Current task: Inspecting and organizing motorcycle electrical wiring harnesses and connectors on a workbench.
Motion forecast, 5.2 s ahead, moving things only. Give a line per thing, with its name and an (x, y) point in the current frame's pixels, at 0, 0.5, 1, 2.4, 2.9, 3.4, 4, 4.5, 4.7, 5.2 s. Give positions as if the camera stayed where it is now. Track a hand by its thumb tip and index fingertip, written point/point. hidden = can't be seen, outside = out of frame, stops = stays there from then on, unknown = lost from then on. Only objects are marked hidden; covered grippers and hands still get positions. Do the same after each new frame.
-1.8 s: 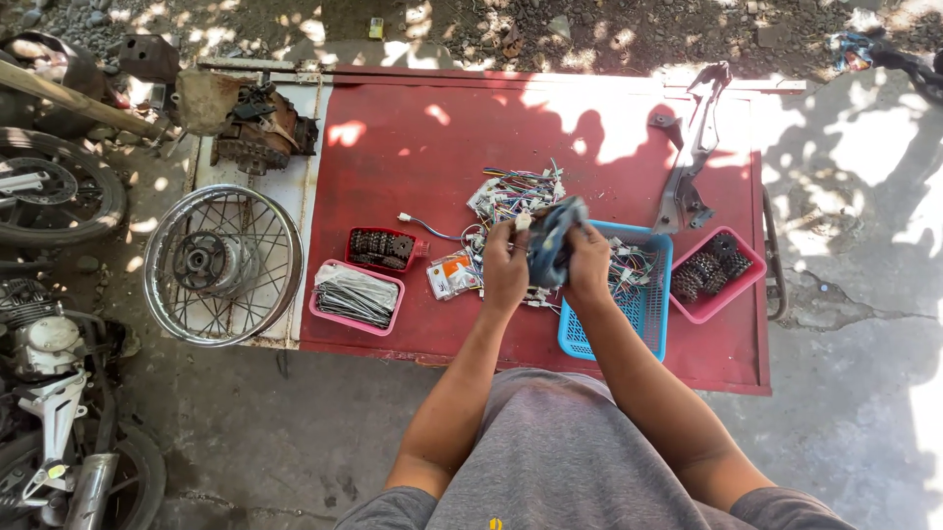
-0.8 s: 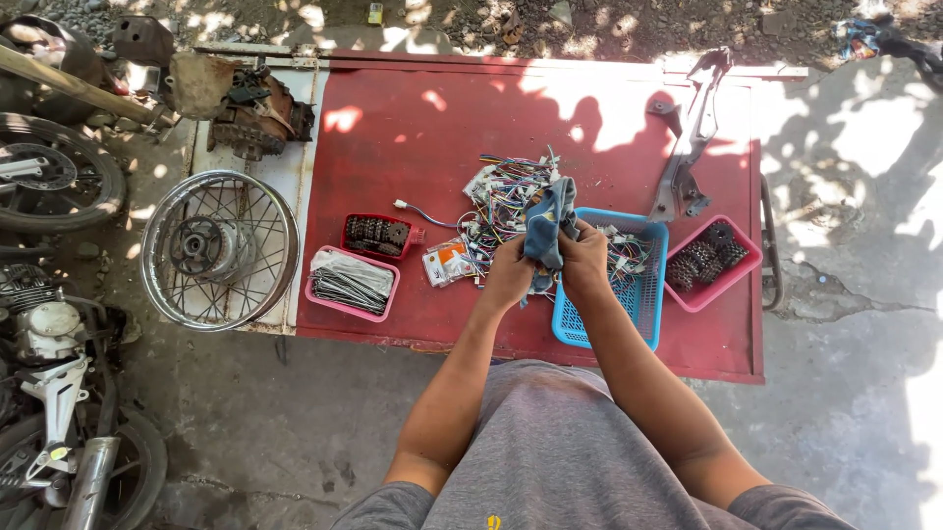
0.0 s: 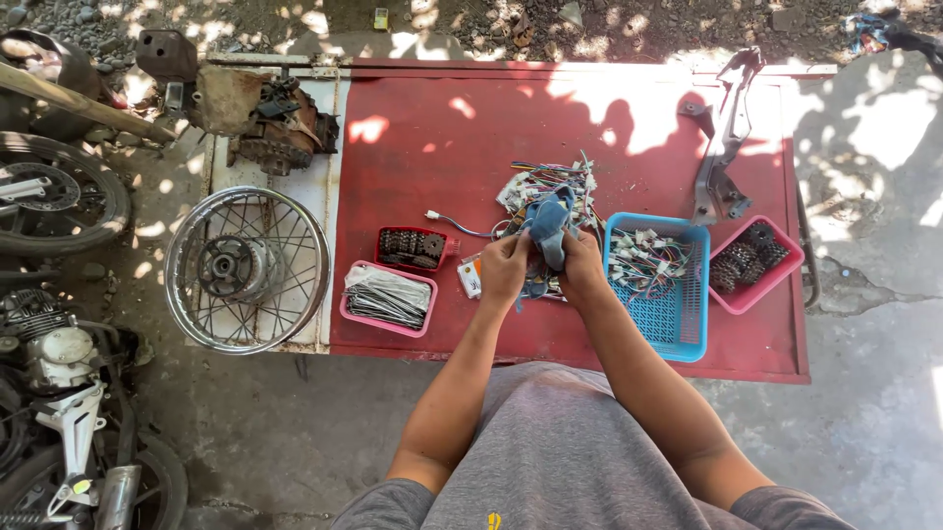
blue-gray cleaning cloth: (550, 227) (519, 244) (517, 254) (584, 248) (579, 250) (558, 266) (521, 256) (524, 242) (513, 240) (540, 244)
short wire harness with white connector: hidden hidden hidden (550, 235) (546, 236) (542, 237) (507, 239) (488, 244) (483, 233) (518, 230)
left hand: (526, 236)/(537, 253) (507, 224)/(505, 211) (508, 222)/(519, 230) (564, 231)/(557, 227) (548, 233)/(554, 227) (544, 242)/(548, 229) (509, 244)/(518, 230) (499, 247)/(503, 240) (492, 237)/(489, 222) (540, 256)/(534, 222)
right hand: (554, 219)/(550, 237) (519, 236)/(521, 248) (516, 244)/(518, 258) (578, 242)/(577, 246) (610, 227)/(592, 234) (552, 241)/(558, 249) (519, 239)/(523, 250) (535, 221)/(535, 234) (544, 214)/(516, 224) (548, 235)/(543, 239)

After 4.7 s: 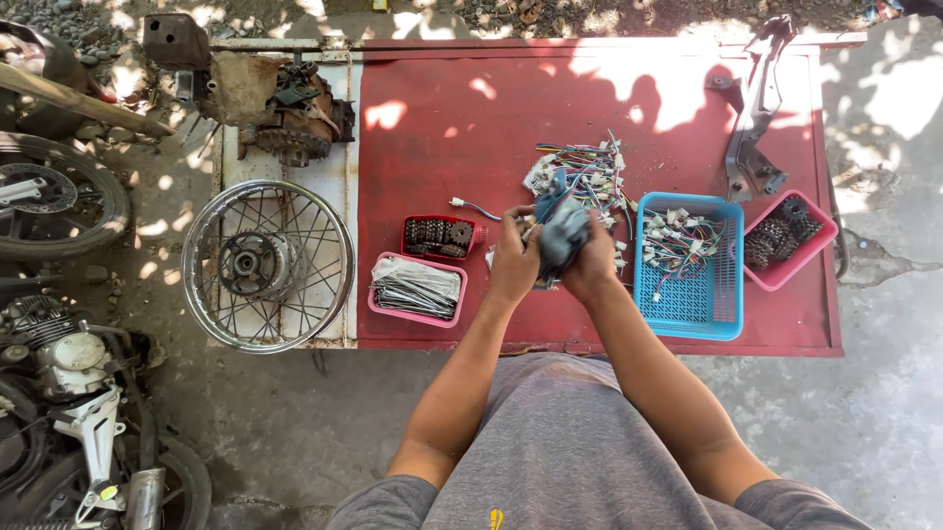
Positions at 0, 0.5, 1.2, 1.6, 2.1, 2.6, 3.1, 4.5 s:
blue-gray cleaning cloth: (560, 231) (582, 233) (650, 225) (633, 234) (626, 225) (579, 246) (567, 248) (661, 324)
short wire harness with white connector: (528, 225) (563, 221) (613, 214) (620, 219) (592, 237) (553, 246) (542, 247) (658, 296)
left hand: (538, 229)/(533, 214) (587, 246)/(580, 211) (624, 218)/(617, 202) (630, 229)/(627, 207) (603, 239)/(597, 222) (562, 248)/(560, 228) (548, 254)/(546, 232) (661, 302)/(653, 277)
right hand: (591, 203)/(564, 214) (590, 224)/(585, 228) (670, 202)/(663, 208) (636, 224)/(629, 221) (654, 198)/(646, 200) (588, 224)/(584, 225) (558, 236)/(566, 242) (669, 291)/(666, 302)

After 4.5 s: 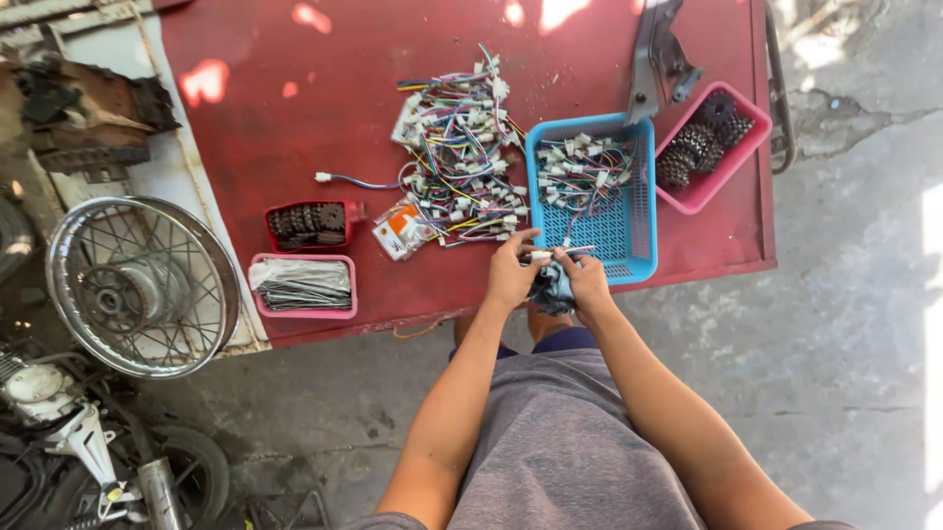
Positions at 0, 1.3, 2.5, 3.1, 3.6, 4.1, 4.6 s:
blue-gray cleaning cloth: (553, 287) (537, 249) (509, 242) (533, 175) (570, 150) (547, 191) (548, 201)
short wire harness with white connector: hidden hidden (503, 210) (495, 184) (513, 180) (525, 176) (512, 165)
left hand: (549, 263)/(540, 231) (522, 232)/(509, 219) (497, 218)/(503, 221) (514, 208)/(508, 199) (516, 208)/(519, 196) (528, 183)/(549, 197) (520, 177)/(519, 169)
right hand: (558, 247)/(558, 258) (527, 240)/(525, 217) (505, 233)/(499, 218) (566, 163)/(543, 158) (582, 132)/(599, 111) (539, 173)/(532, 152) (545, 160)/(532, 149)

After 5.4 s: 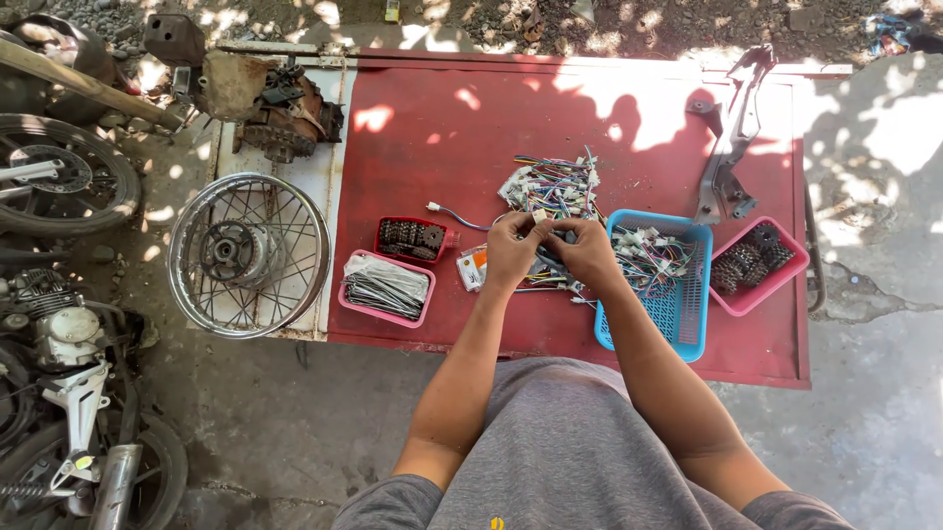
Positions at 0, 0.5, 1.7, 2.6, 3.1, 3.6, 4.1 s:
blue-gray cleaning cloth: (553, 253) (549, 249) (558, 236) (562, 213) (567, 199) (536, 238) (524, 241)
short wire harness with white connector: (539, 218) (532, 210) (457, 166) (568, 180) (585, 172) (544, 205) (508, 200)
left hand: (549, 221)/(546, 219) (542, 212)/(541, 213) (470, 167)/(475, 170) (551, 217)/(551, 222) (556, 223)/(560, 225) (536, 186)/(542, 198) (496, 172)/(515, 183)
right hand: (544, 238)/(544, 234) (544, 223)/(541, 234) (567, 208)/(564, 212) (580, 186)/(574, 205) (579, 186)/(574, 192) (536, 215)/(539, 220) (520, 229)/(526, 243)

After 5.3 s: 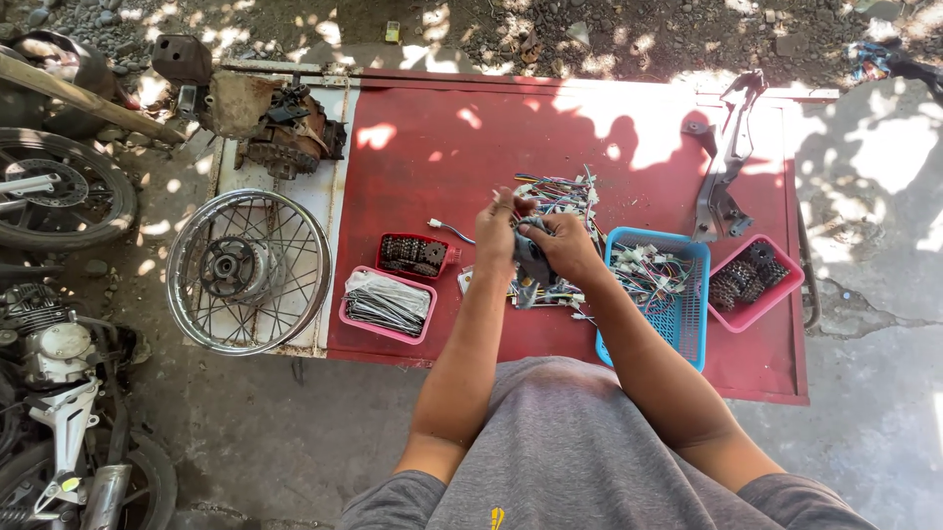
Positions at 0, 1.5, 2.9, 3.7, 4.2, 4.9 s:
blue-gray cleaning cloth: (530, 255) (559, 227) (587, 200) (589, 219) (606, 235) (634, 260)
left hand: (501, 187)/(523, 202) (558, 240)/(561, 258) (573, 220)/(584, 235) (568, 239)/(567, 252) (591, 245)/(601, 260) (618, 265)/(609, 273)
right hand: (524, 231)/(529, 246) (552, 209)/(551, 221) (584, 190)/(587, 189) (567, 211)/(577, 225) (599, 213)/(596, 227) (655, 220)/(646, 248)

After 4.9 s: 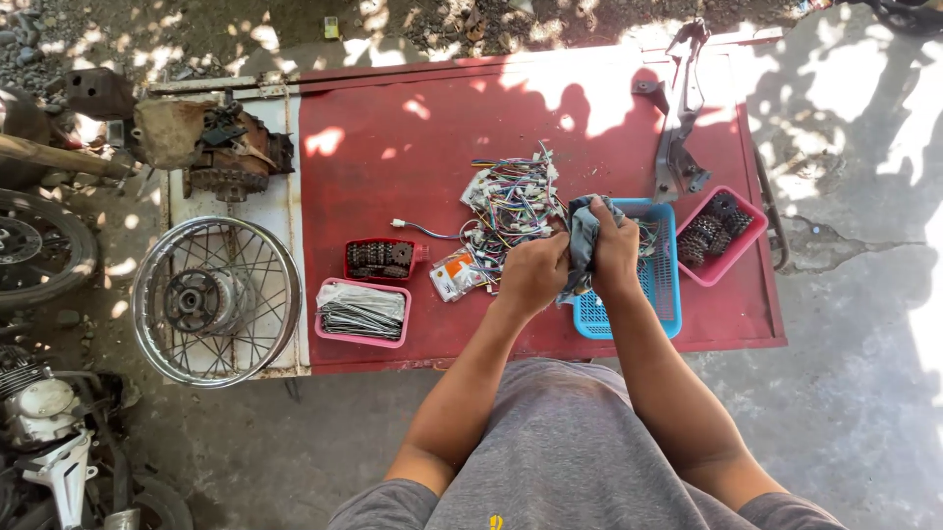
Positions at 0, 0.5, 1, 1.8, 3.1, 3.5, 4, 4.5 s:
blue-gray cleaning cloth: (584, 240) (601, 310) (631, 309) (584, 328) (600, 259) (599, 244) (588, 240) (594, 230)
short wire harness with white connector: hidden (558, 252) (620, 270) hidden hidden hidden hidden hidden
short harness with red and multicolored wires: hidden hidden hidden (553, 299) (584, 225) (581, 206) (569, 190) (579, 208)
left hand: (567, 249)/(560, 258) (571, 250)/(573, 242) (643, 273)/(639, 263) (568, 305)/(558, 299) (582, 239)/(582, 237) (571, 221)/(577, 220) (569, 215)/(567, 214) (571, 223)/(574, 223)
right hand: (597, 196)/(593, 227) (585, 280)/(585, 295) (640, 275)/(638, 277) (578, 309)/(574, 286) (587, 226)/(582, 226) (582, 210)/(586, 220) (573, 194)/(576, 195) (596, 174)/(591, 179)

